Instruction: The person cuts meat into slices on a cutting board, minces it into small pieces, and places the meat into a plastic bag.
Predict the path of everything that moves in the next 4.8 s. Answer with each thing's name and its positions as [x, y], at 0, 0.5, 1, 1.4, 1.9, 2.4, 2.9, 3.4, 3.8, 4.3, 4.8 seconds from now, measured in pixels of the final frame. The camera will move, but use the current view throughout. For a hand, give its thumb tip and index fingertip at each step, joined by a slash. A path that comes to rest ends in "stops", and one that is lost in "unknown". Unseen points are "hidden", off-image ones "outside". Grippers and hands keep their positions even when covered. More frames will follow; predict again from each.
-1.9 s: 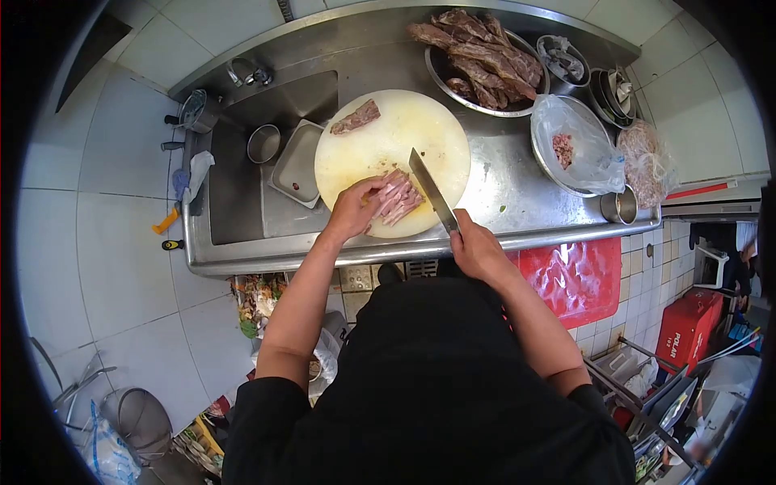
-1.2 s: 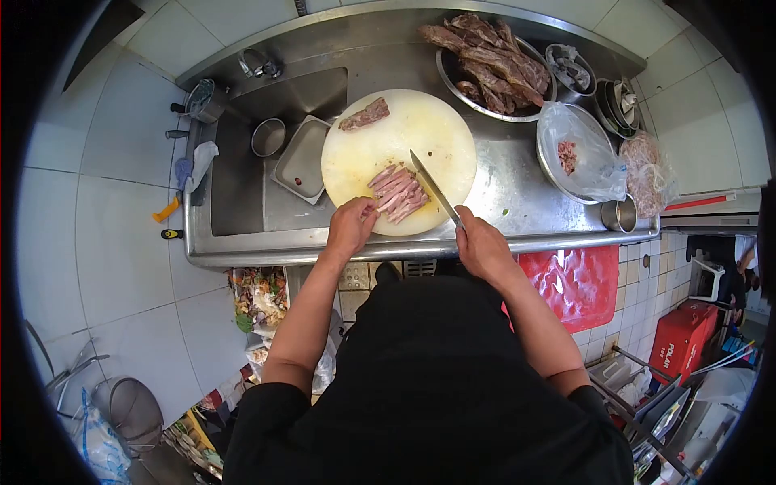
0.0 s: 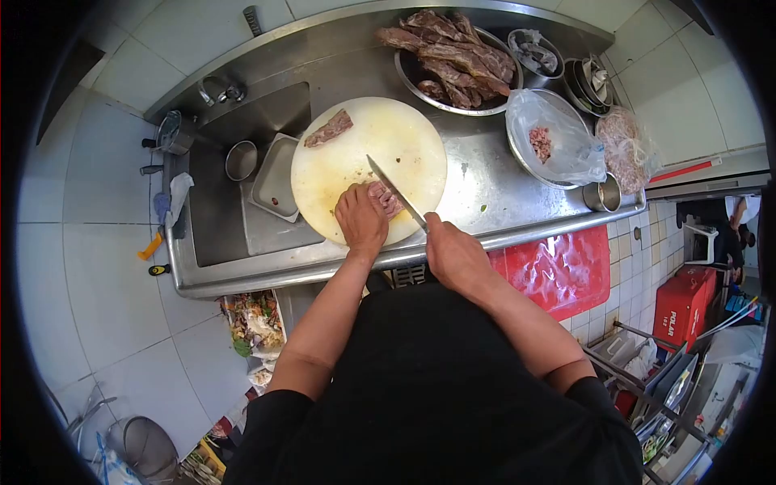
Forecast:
steel cleaver with wooden handle: [399, 195] [393, 197] [388, 190] [390, 183] [396, 210] [385, 193] [396, 196] [396, 207] [383, 192] [399, 207] [395, 214]
left hand: [374, 194]/[367, 186] [374, 197]/[369, 190] [376, 199]/[368, 192] [380, 203]/[373, 195] [382, 209]/[375, 194] [380, 206]/[376, 196] [378, 206]/[374, 193] [378, 210]/[374, 198] [384, 216]/[375, 197] [387, 229]/[373, 197] [374, 213]/[370, 202]
right hand: [433, 239]/[435, 228] [433, 247]/[431, 235] [423, 233]/[421, 226] [423, 219]/[422, 213] [437, 262]/[435, 251] [419, 237]/[417, 226] [431, 240]/[430, 229] [432, 252]/[428, 241] [417, 231]/[415, 223] [438, 247]/[434, 235] [435, 262]/[432, 249]

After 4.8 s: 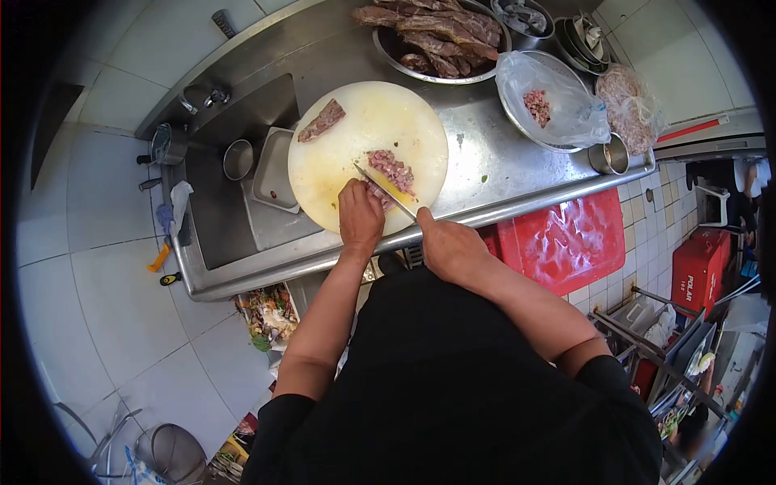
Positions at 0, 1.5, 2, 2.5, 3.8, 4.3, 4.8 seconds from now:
steel cleaver with wooden handle: [389, 195] [385, 197] [371, 184] [392, 195] [376, 189] [377, 196] [370, 191]
left hand: [371, 195]/[366, 185] [371, 193]/[364, 183] [373, 196]/[366, 184] [370, 192]/[364, 181] [379, 215]/[364, 191] [366, 204]/[359, 190] [365, 200]/[361, 189]
right hand: [435, 241]/[431, 227] [426, 233]/[426, 224] [414, 222]/[410, 210] [433, 225]/[429, 214] [414, 221]/[412, 210] [422, 237]/[418, 223] [412, 229]/[407, 216]

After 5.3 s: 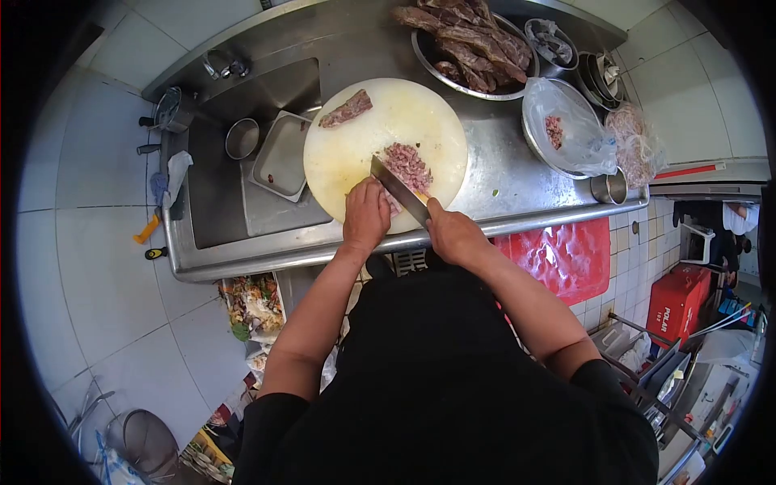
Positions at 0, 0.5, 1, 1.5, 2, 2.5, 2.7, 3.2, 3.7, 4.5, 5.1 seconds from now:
steel cleaver with wooden handle: [401, 192] [398, 195] [389, 190] [382, 180] [398, 176] [390, 199] [386, 195] [378, 187] [404, 184] [383, 200] [380, 198]
left hand: [382, 196]/[380, 187] [376, 196]/[372, 183] [377, 194]/[374, 184] [394, 217]/[383, 189] [393, 216]/[382, 192] [376, 199]/[372, 190] [375, 200]/[371, 192] [390, 216]/[379, 189] [390, 215]/[378, 194] [371, 204]/[368, 196] [370, 206]/[368, 198]
right hand: [430, 224]/[434, 213] [437, 236]/[436, 225] [428, 228]/[424, 214] [421, 217]/[417, 204] [430, 213]/[430, 204] [432, 245]/[428, 229] [428, 238]/[424, 223] [420, 224]/[416, 211] [438, 219]/[438, 209] [425, 240]/[420, 227] [418, 235]/[417, 224]

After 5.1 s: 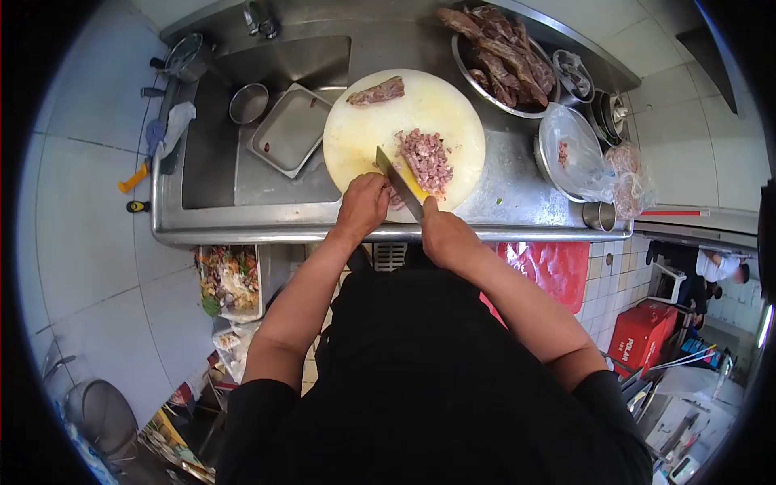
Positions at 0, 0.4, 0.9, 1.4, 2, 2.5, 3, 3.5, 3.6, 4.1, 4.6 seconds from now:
steel cleaver with wooden handle: [400, 184] [392, 166] [393, 169] [398, 179] [442, 156] [455, 180] [431, 161] [580, 166] [595, 170] [618, 171] [621, 165]
pile of cut pink meat: [423, 161] [422, 155] [422, 155] [422, 157] [411, 168] [416, 170] [407, 153] [560, 148] [580, 152] [561, 155] [561, 155]
left hand: [385, 191]/[385, 183] [382, 192]/[382, 185] [383, 197]/[385, 191] [388, 202]/[388, 195] [410, 190]/[406, 136] [441, 187]/[433, 146] [432, 153]/[424, 139] [587, 154]/[586, 138] [599, 157]/[600, 145] [569, 134]/[568, 133] [527, 109]/[525, 105]
right hand: [433, 227]/[432, 216] [426, 211]/[425, 197] [425, 204]/[427, 192] [426, 217]/[434, 201] [466, 191]/[466, 185] [464, 212]/[461, 214] [432, 192]/[432, 197] [569, 184]/[564, 183] [585, 185]/[582, 188] [613, 195]/[610, 198] [617, 192]/[614, 191]

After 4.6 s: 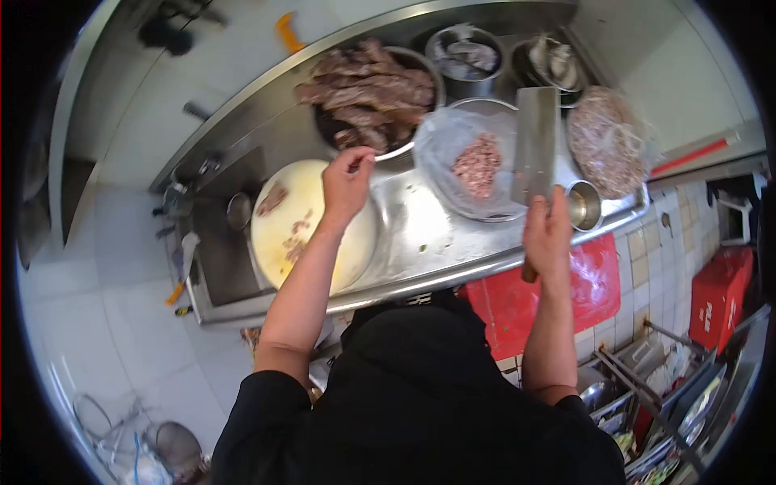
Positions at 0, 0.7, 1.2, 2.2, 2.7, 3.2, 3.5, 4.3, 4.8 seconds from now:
steel cleaver with wooden handle: [536, 148] [326, 245] [313, 256] [324, 270] [487, 220] [515, 259] [391, 219] [359, 242] [354, 235]
brownish meat chunk: [273, 199] [273, 199] [273, 199] [273, 199] [273, 199] [276, 193] [293, 225] [315, 252] [316, 250]
left hand: [370, 157]/[371, 152] [293, 241]/[277, 226] [293, 243]/[290, 224] [301, 244]/[290, 230] [481, 146]/[488, 128] [278, 177]/[274, 165] [303, 232]/[296, 218] [318, 262]/[312, 254] [319, 259]/[319, 249]
right hand: [539, 195]/[539, 192] [353, 271]/[352, 256] [339, 282]/[340, 268] [334, 286]/[343, 286] [483, 271]/[482, 269] [509, 306]/[511, 299] [408, 275]/[410, 265] [377, 271]/[382, 262] [367, 260]/[376, 263]

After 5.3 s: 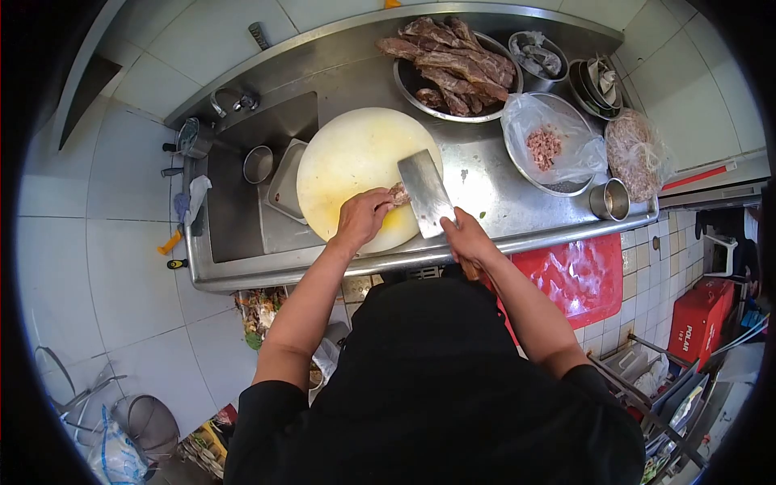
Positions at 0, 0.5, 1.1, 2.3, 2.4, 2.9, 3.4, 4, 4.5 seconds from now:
steel cleaver with wooden handle: [426, 194] [424, 198] [415, 194] [402, 200] [399, 199] [398, 208] [399, 220] [393, 220] [373, 212]
brownish meat chunk: [394, 196] [394, 196] [390, 193] [385, 196] [384, 194] [384, 201] [384, 210] [373, 209] [353, 208]
left hand: [389, 206]/[388, 198] [389, 205]/[387, 198] [385, 207]/[385, 201] [377, 215]/[377, 210] [378, 215]/[377, 209] [374, 219]/[372, 215] [369, 232]/[366, 226] [366, 231]/[364, 227] [362, 234]/[360, 229]
right hand: [440, 219]/[445, 225] [441, 221]/[443, 226] [430, 213]/[433, 218] [413, 218]/[420, 225] [411, 216]/[419, 223] [411, 226]/[418, 233] [422, 238]/[429, 241] [413, 240]/[423, 239] [390, 232]/[403, 226]

